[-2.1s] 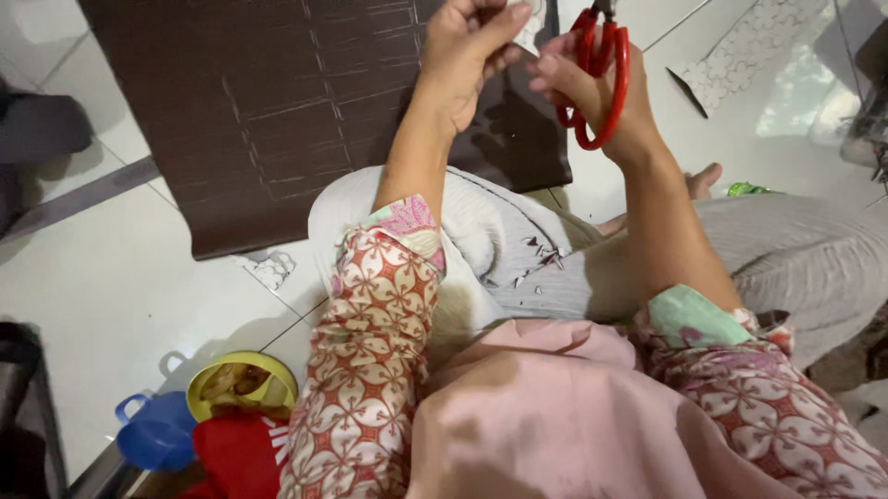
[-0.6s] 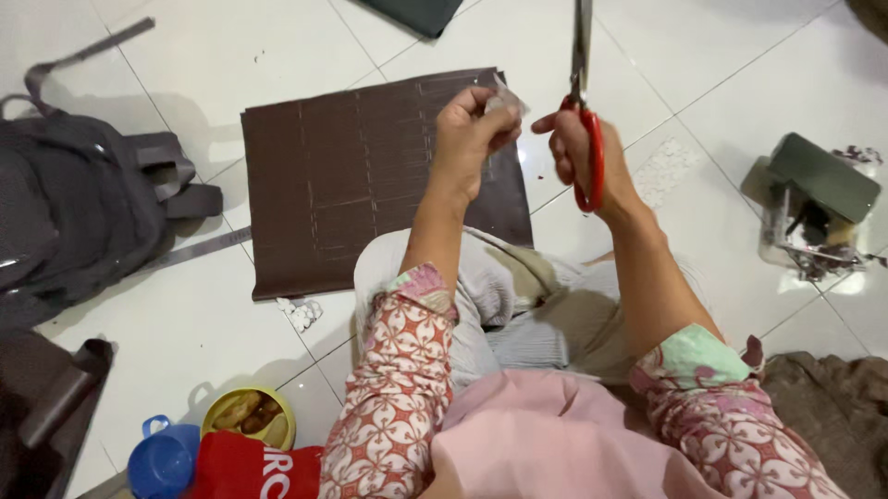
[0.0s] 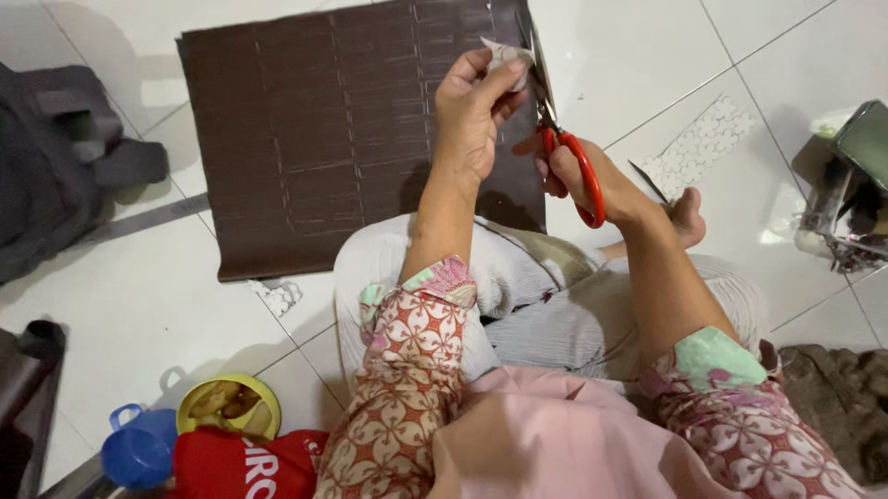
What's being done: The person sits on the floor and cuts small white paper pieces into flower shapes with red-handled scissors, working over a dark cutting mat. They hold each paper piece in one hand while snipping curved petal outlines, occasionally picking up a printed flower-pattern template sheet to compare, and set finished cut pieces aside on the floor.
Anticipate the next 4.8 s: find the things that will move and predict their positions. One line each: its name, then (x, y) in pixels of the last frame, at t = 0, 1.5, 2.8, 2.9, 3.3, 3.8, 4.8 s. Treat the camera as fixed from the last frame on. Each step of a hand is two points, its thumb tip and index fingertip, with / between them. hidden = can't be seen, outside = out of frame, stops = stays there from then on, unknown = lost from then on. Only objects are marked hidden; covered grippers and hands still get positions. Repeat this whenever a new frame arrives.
red-handled scissors: (545, 111) (562, 127) (549, 131) (549, 131) (553, 133) (568, 126) (553, 140)
small white paper flower piece: (506, 61) hidden (502, 65) (502, 65) (492, 69) (456, 70) hidden
left hand: (519, 58)/(507, 47) (525, 75)/(521, 86) (519, 71)/(512, 58) (515, 74)/(509, 58) (507, 74)/(501, 67) (479, 62)/(478, 65) (486, 68)/(486, 69)
right hand: (549, 147)/(521, 155) (568, 143)/(524, 167) (600, 173)/(542, 188) (602, 174)/(546, 189) (601, 170)/(561, 190) (575, 169)/(565, 173) (551, 192)/(553, 176)

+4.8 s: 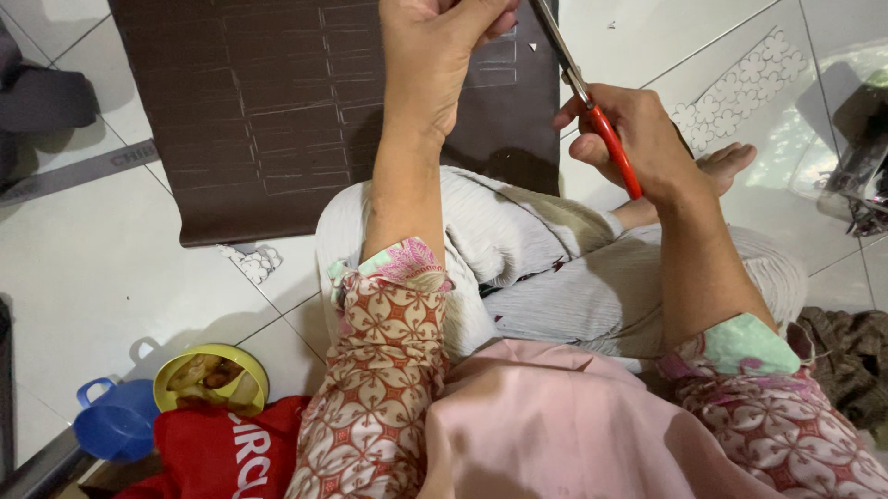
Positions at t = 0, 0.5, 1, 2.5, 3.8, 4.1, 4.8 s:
red-handled scissors: (576, 83) (574, 85) (576, 83) (574, 70) (574, 73) (576, 76) (593, 68)
small white paper flower piece: hidden hidden hidden hidden (547, 15) (549, 17) (523, 20)
left hand: outside outside outside outside outside (531, 3)/(529, 1) outside/(519, 9)
right hand: (573, 149)/(568, 125) (592, 152)/(573, 147) (599, 145)/(581, 149) (592, 117)/(551, 126) (627, 126)/(556, 140) (633, 130)/(563, 146) (617, 137)/(566, 113)

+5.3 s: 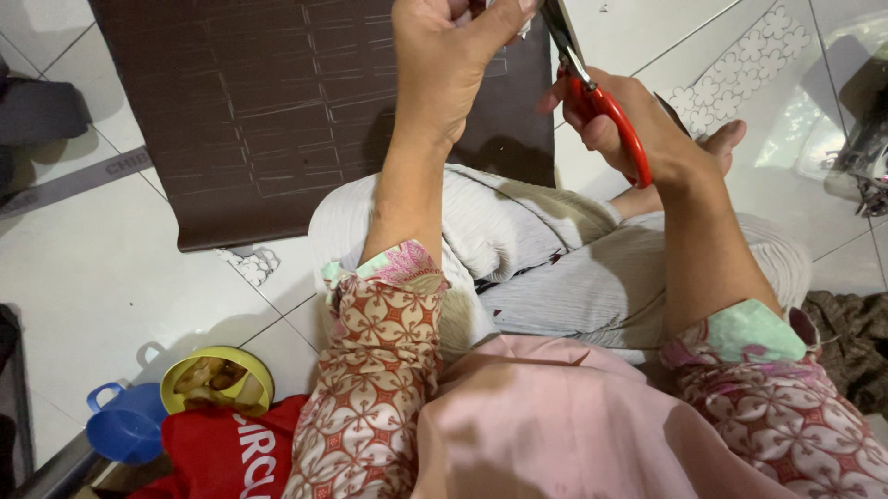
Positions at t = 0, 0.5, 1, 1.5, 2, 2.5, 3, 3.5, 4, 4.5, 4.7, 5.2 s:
red-handled scissors: (573, 62) (564, 65) (593, 54) (575, 71) (575, 72) (575, 78) (586, 82) (585, 90) (587, 88) (588, 66) (583, 55) (625, 33)
small white paper flower piece: (526, 8) (526, 11) hidden hidden hidden hidden hidden (505, 17) (501, 17) (516, 9) (521, 5) outside
left hand: outside/(518, 8) outside/(516, 7) outside outside outside outside outside (488, 3)/(492, 4) outside outside outside (536, 19)/outside
right hand: (606, 136)/(558, 113) (607, 125)/(562, 130) (599, 120)/(576, 103) (572, 148)/(573, 114) (576, 142)/(581, 123) (590, 144)/(578, 130) (602, 145)/(588, 129) (613, 152)/(585, 136) (620, 139)/(589, 143) (619, 138)/(573, 114) (589, 131)/(566, 92) (581, 63)/(578, 57)

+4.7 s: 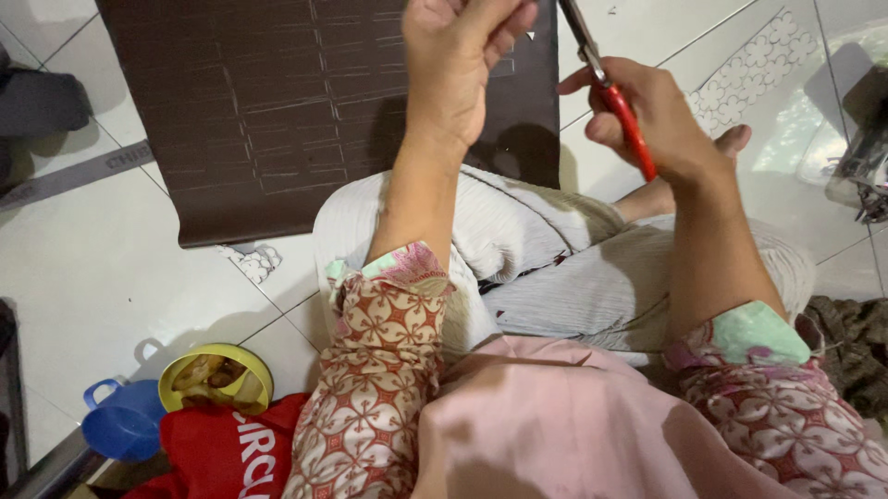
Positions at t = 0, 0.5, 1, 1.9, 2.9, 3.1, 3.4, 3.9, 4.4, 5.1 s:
red-handled scissors: (591, 57) (632, 35) outside outside outside (661, 1) (631, 9) (568, 50) (568, 52) (579, 42)
small white paper flower piece: (530, 5) outside (585, 35) (567, 32) (579, 43) (573, 48) (541, 13) (519, 3) stops
left hand: outside (544, 19)/outside (586, 49)/(587, 32) (560, 28)/(563, 24) (579, 48)/(580, 45) (571, 37)/(577, 40) (537, 10)/(538, 7) outside/(513, 4) outside/(514, 0) outside/(511, 8)
right hand: (597, 133)/(572, 93) (588, 65)/(584, 58) (602, 46)/(609, 51) (583, 49)/(590, 54) (602, 42)/(598, 58) (590, 50)/(591, 65) (583, 58)/(581, 68) (550, 106)/(562, 98) (530, 136)/(577, 79) (540, 125)/(609, 75)

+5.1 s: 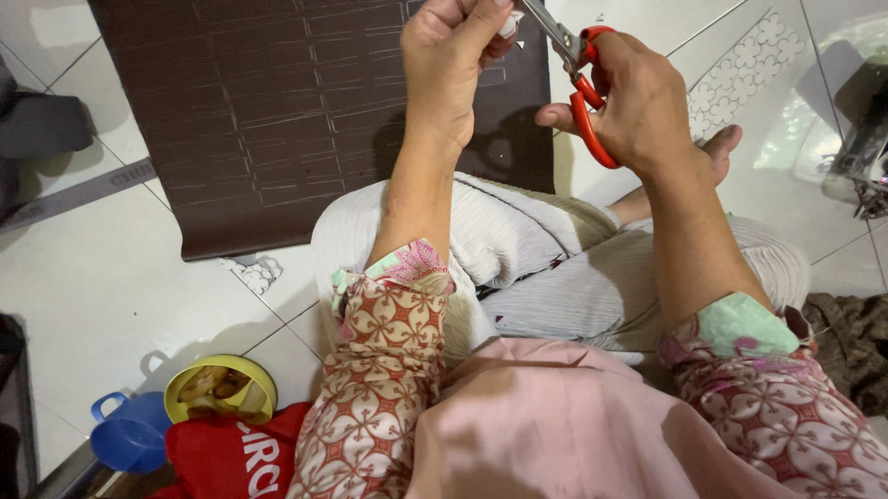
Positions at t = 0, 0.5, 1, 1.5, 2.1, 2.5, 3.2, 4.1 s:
red-handled scissors: (569, 49) (563, 54) (559, 52) (560, 59) (564, 58) (601, 26) (650, 13) (579, 64)
small white paper flower piece: (508, 17) (510, 15) (508, 14) (505, 17) (505, 16) (512, 19) (550, 47) (520, 20)
left hand: outside/(500, 18) (500, 2)/(505, 9) outside/(500, 13) outside/(495, 15) outside/(501, 11) (509, 2)/(514, 12) (566, 54)/(569, 40) (518, 11)/(510, 24)
right hand: (533, 131)/(600, 80) (531, 128)/(588, 95) (537, 122)/(588, 110) (563, 129)/(559, 107) (559, 116)/(578, 119) (584, 77)/(559, 79) (579, 62)/(583, 67) (582, 125)/(555, 113)

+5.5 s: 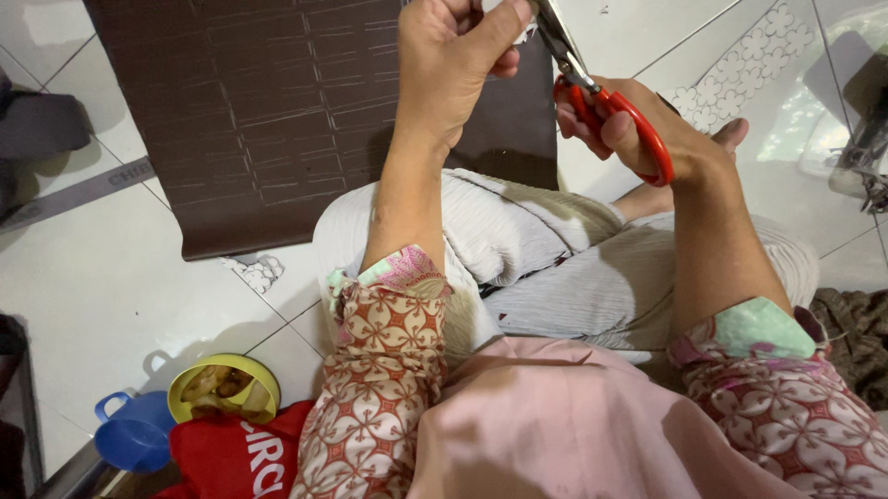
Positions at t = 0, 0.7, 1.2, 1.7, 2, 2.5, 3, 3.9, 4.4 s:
red-handled scissors: (573, 67) (576, 67) (655, 5) outside outside (593, 21) (581, 44) (565, 77) (572, 70)
small white paper flower piece: (516, 17) (512, 16) (561, 44) (573, 25) (561, 45) (528, 5) outside outside hidden
left hand: (520, 6)/(517, 21) (515, 4)/(512, 20) (567, 59)/(567, 26) (571, 35)/(574, 17) (566, 41)/(568, 44) (535, 14)/outside outside outside/(471, 8) outside
right hand: (633, 124)/(582, 134) (641, 126)/(597, 141) (582, 65)/(591, 56) (591, 51)/(589, 62) (594, 44)/(592, 55) (575, 56)/(556, 77) (573, 106)/(584, 99) (560, 140)/(574, 129) (552, 143)/(575, 106)

